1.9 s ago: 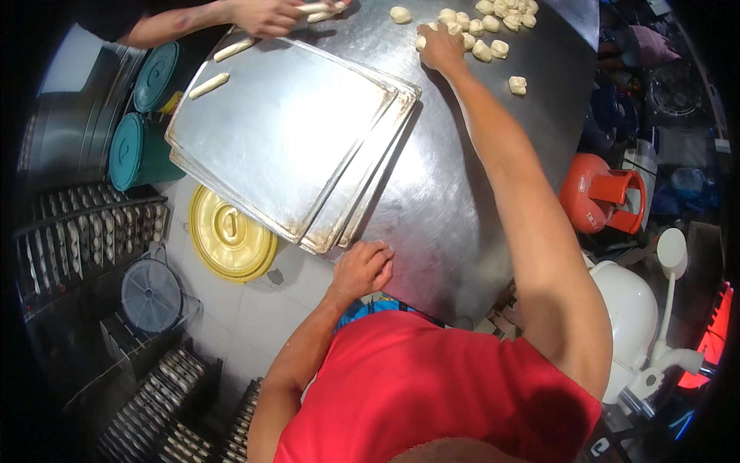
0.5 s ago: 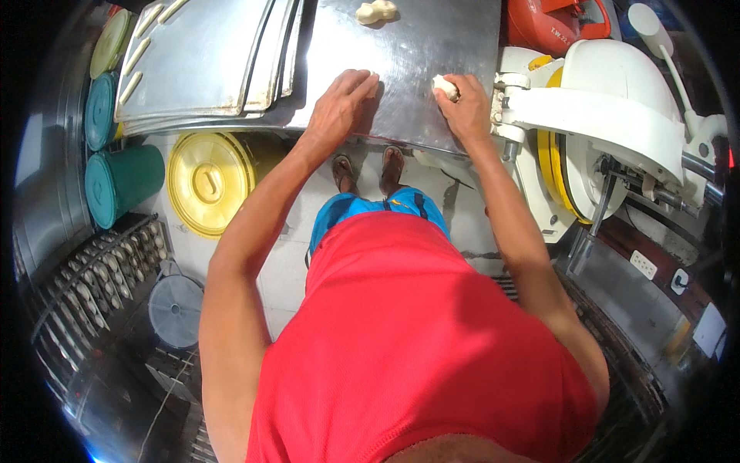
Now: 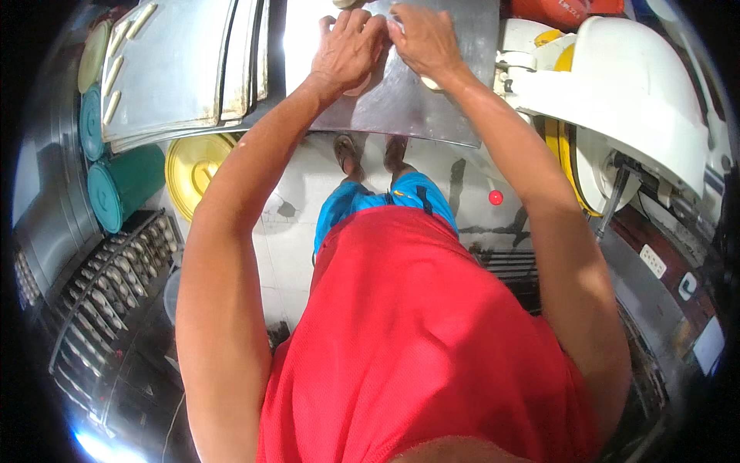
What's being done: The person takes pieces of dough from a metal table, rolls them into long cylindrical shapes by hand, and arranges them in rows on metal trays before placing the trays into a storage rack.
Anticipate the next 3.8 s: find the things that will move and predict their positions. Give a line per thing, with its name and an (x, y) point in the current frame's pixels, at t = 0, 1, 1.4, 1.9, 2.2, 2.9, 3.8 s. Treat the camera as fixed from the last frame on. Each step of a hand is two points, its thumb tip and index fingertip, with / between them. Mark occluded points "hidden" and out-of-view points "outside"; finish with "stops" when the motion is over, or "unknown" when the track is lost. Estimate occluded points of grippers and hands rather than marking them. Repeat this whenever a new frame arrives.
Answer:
dough piece: (430, 82) (425, 82) hidden hidden hidden hidden (437, 99)
left hand: (382, 40)/(382, 22) (370, 80)/(363, 58) (384, 63)/(371, 27) (384, 61)/(387, 40) (377, 76)/(373, 49) (380, 66)/(383, 50) (395, 112)/(380, 71)
right hand: (390, 27)/(395, 10) (409, 68)/(410, 47) (395, 61)/(398, 32) (397, 62)/(404, 42) (397, 70)/(406, 49) (396, 61)/(405, 44) (400, 102)/(414, 64)

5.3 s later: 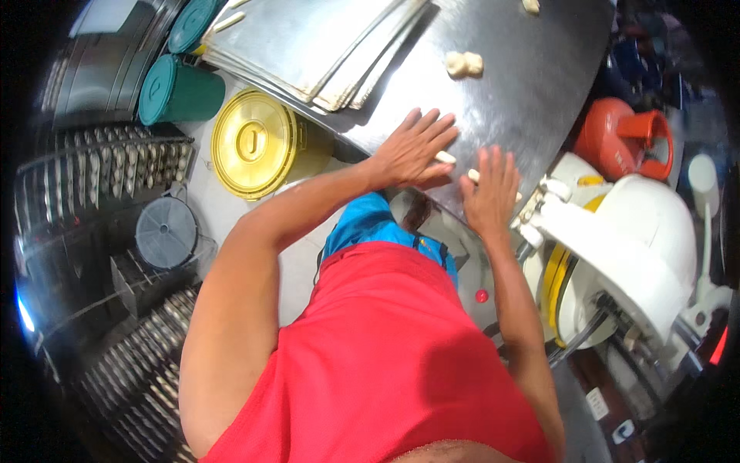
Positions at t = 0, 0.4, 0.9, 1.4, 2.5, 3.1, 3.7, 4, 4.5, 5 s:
dough piece: (443, 156) (439, 151) (316, 51) (305, 56) stops
dough piece: (476, 177) (501, 165) (335, 17) (331, 26) stops
left hand: (451, 170)/(452, 127) (429, 158)/(441, 143) (314, 59)/(321, 40) (294, 65)/(295, 50) (452, 94)/(456, 75) (464, 101)/(463, 85) (455, 116)/(459, 92) (447, 129)/(449, 103) (457, 128)/(459, 90) (458, 123)/(460, 90)
right hand: (465, 176)/(487, 150) (501, 181)/(510, 158) (356, 24)/(355, 12) (343, 57)/(342, 47) (486, 104)/(506, 81) (471, 106)/(490, 85) (472, 123)/(492, 102) (484, 138)/(492, 119) (470, 140)/(485, 112) (470, 130)/(486, 112)

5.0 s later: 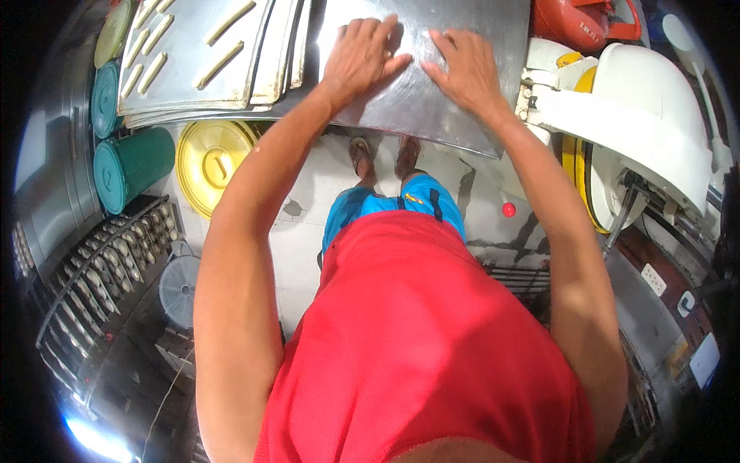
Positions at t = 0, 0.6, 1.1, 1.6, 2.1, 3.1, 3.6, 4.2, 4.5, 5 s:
dough piece: hidden hidden hidden hidden hidden (382, 65) (183, 66) (179, 70) stops
dough piece: hidden (449, 77) (465, 70) (480, 63) (495, 57) (466, 53) outside outside stops
dough piece: outside outside outside outside outside outside outside outside outside (422, 36)
dough piece: outside outside outside outside outside outside outside outside outside (393, 24)
left hand: (412, 51)/(397, 17) (411, 54)/(398, 23) (416, 73)/(399, 36) (417, 17)/outside (413, 49)/(397, 15) (377, 82)/(384, 62) (190, 76)/(184, 55) (173, 102)/(159, 89) (174, 83)/(159, 69) (387, 42)/(391, 21)
right hand: (428, 53)/(436, 28) (430, 58)/(439, 35) (424, 75)/(441, 40) (429, 15)/outside (423, 38)/(447, 8) (472, 64)/(471, 45) outside outside outside (408, 44)/(416, 24)

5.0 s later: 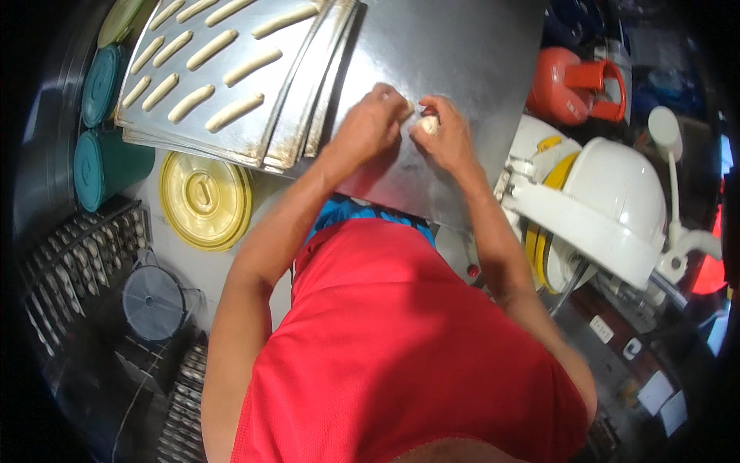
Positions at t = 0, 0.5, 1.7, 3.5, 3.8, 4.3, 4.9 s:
dough piece: (429, 123) (458, 178) hidden hidden hidden hidden (436, 211)
left hand: (396, 121)/(403, 101) (375, 140)/(378, 118) (412, 137)/(419, 122) (403, 131)/(407, 115) (404, 161)/(397, 127) (405, 164)/(409, 136) (393, 194)/(387, 153)
right hand: (414, 126)/(425, 107) (452, 134)/(469, 119) (426, 151)/(446, 124) (430, 154)/(439, 140) (426, 172)/(440, 151) (426, 169)/(443, 147) (416, 208)/(442, 181)

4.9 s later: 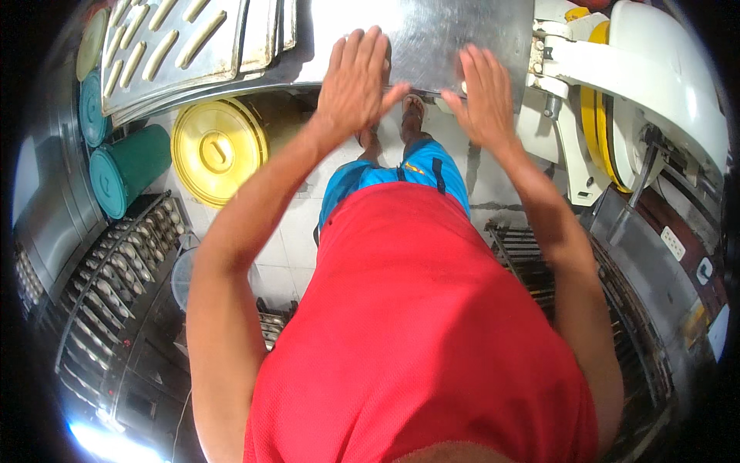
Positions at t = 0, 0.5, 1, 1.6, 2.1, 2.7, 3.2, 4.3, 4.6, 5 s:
dough piece: (466, 87) hidden hidden (509, 18) (482, 52) (442, 35) outside hidden hidden outside
dough piece: hidden hidden hidden hidden (377, 71) (393, 53) outside outside stops
left hand: (408, 76)/(387, 32) (421, 12)/outside (426, 4)/outside (413, 33)/outside (399, 91)/(377, 47) (400, 66)/(383, 24) outside (193, 89)/(198, 92) (214, 87)/(223, 88) (162, 98)/(175, 101)
right hand: (441, 88)/(463, 51) (440, 13)/outside outside (421, 7)/outside (429, 92)/(445, 45) (438, 56)/(448, 18) outside outside outside outside

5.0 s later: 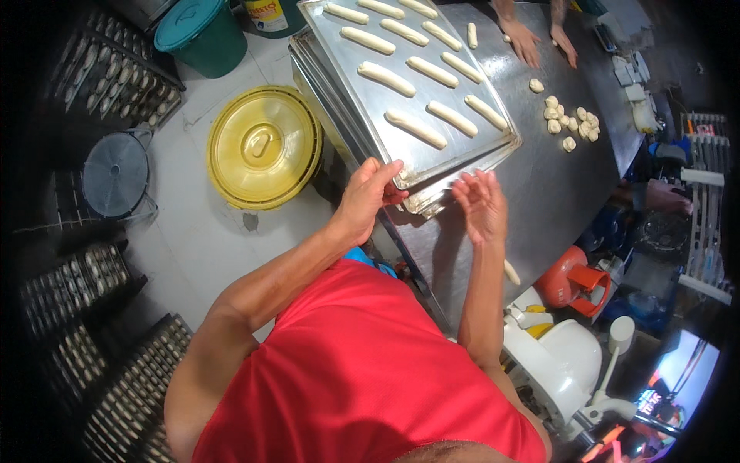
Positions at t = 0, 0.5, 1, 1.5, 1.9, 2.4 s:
metal baking tray: (410, 81) (412, 79) (454, 228) (390, 455) outside outside
dough piece: (416, 128) (397, 119) (366, 286) (291, 442) outside outside
dough piece: (452, 118) (446, 111) (432, 291) outside outside outside
dough piece: (386, 79) (376, 71) (385, 207) (357, 439) outside outside
dough piece: (487, 112) (497, 112) (506, 311) outside outside outside
left hand: (396, 165)/(391, 176) (347, 144)/(360, 158) (358, 172)/(391, 180) (375, 429)/(399, 428) outside outside
right hand: (491, 169)/(476, 166) (462, 143)/(461, 119) (431, 381)/(442, 350) outside outside outside

